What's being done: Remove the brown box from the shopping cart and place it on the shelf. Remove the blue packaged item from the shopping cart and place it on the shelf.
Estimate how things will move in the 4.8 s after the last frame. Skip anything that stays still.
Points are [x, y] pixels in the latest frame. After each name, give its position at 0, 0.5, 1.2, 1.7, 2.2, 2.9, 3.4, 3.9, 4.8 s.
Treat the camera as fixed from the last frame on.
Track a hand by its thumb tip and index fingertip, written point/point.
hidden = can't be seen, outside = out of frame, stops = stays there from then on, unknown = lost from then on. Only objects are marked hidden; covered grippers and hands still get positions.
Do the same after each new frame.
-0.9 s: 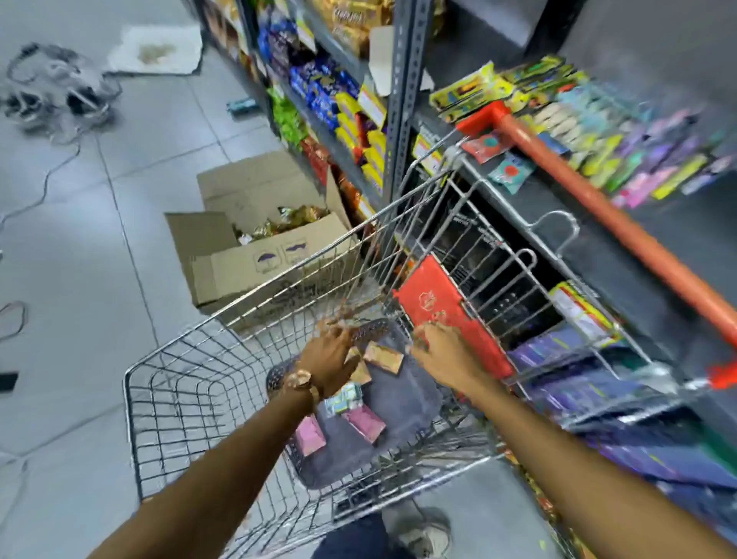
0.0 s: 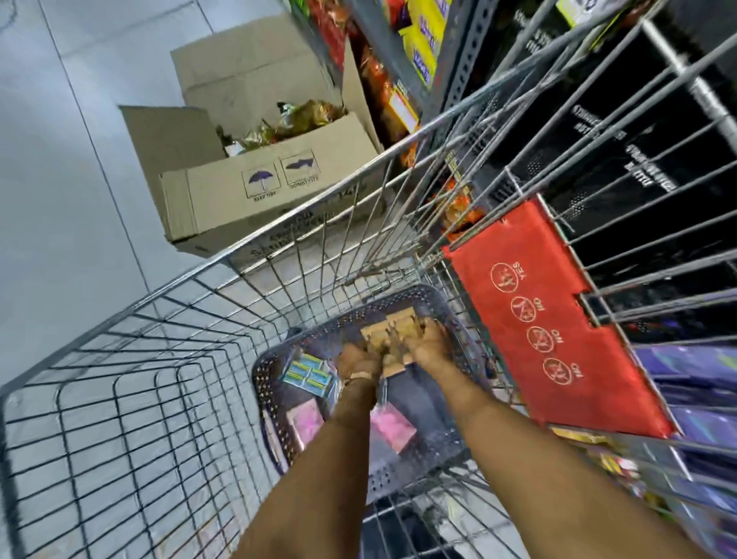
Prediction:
small brown box: [380, 343] [392, 358] hidden hidden outside outside stops
small brown box: [404, 327] [432, 369] hidden hidden outside outside stops
blue and yellow striped packet: [309, 375] [309, 375] [309, 375] [309, 375] [309, 375] [309, 375] [309, 375] [309, 375] [353, 375]
blue and yellow striped packet: [335, 392] [335, 392] [335, 392] [335, 392] [335, 392] [335, 392] [335, 392] [335, 392] [446, 389]
left hand: [381, 347]/[369, 357] [409, 385]/[402, 356] unknown
right hand: [395, 337]/[406, 331] [423, 374]/[435, 375] unknown

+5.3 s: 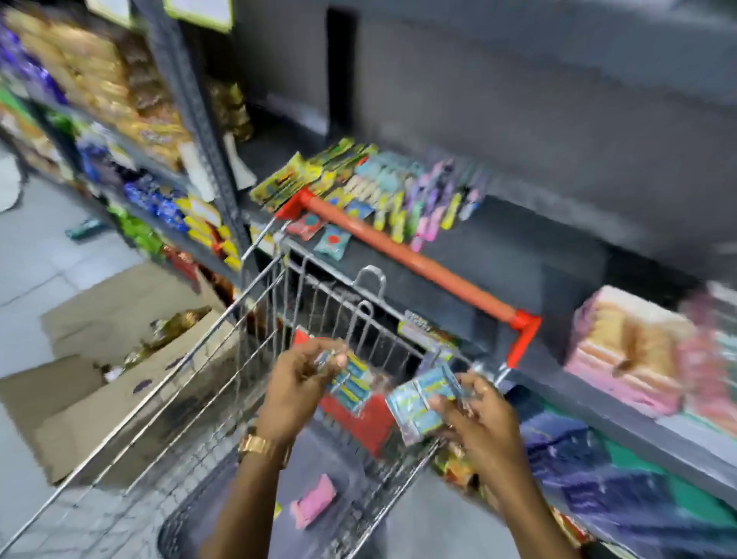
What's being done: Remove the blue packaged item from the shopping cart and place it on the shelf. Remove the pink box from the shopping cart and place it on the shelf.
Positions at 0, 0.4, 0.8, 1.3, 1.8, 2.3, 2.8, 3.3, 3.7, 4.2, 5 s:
blue and yellow striped packet: [351, 382] [690, 379] outside outside hidden hidden hidden hidden hidden hidden hidden
blue and yellow striped packet: [424, 402] outside outside outside hidden hidden hidden hidden hidden hidden hidden
small pink box: outside outside outside outside outside outside outside [222, 554] [234, 533] [319, 391] [656, 349]
small pink box: [313, 501] [313, 501] [313, 501] [313, 501] [313, 501] [313, 501] [308, 507] [304, 512] [284, 490] [361, 370] [674, 347]
left hand: [350, 360]/[349, 355] [694, 356]/[722, 354] outside outside [689, 364]/[705, 330] [323, 420]/[306, 385] outside/[194, 546] outside/[210, 535] [264, 548]/[230, 497] [348, 415]/[321, 341] [626, 373]/[660, 335]
right hand: [431, 404]/[440, 390] outside outside outside [730, 405]/outside [336, 422]/[328, 378] [266, 531]/[259, 499] [317, 510]/[311, 490] [267, 509]/[296, 479] [362, 382]/[369, 365] [677, 371]/[668, 356]

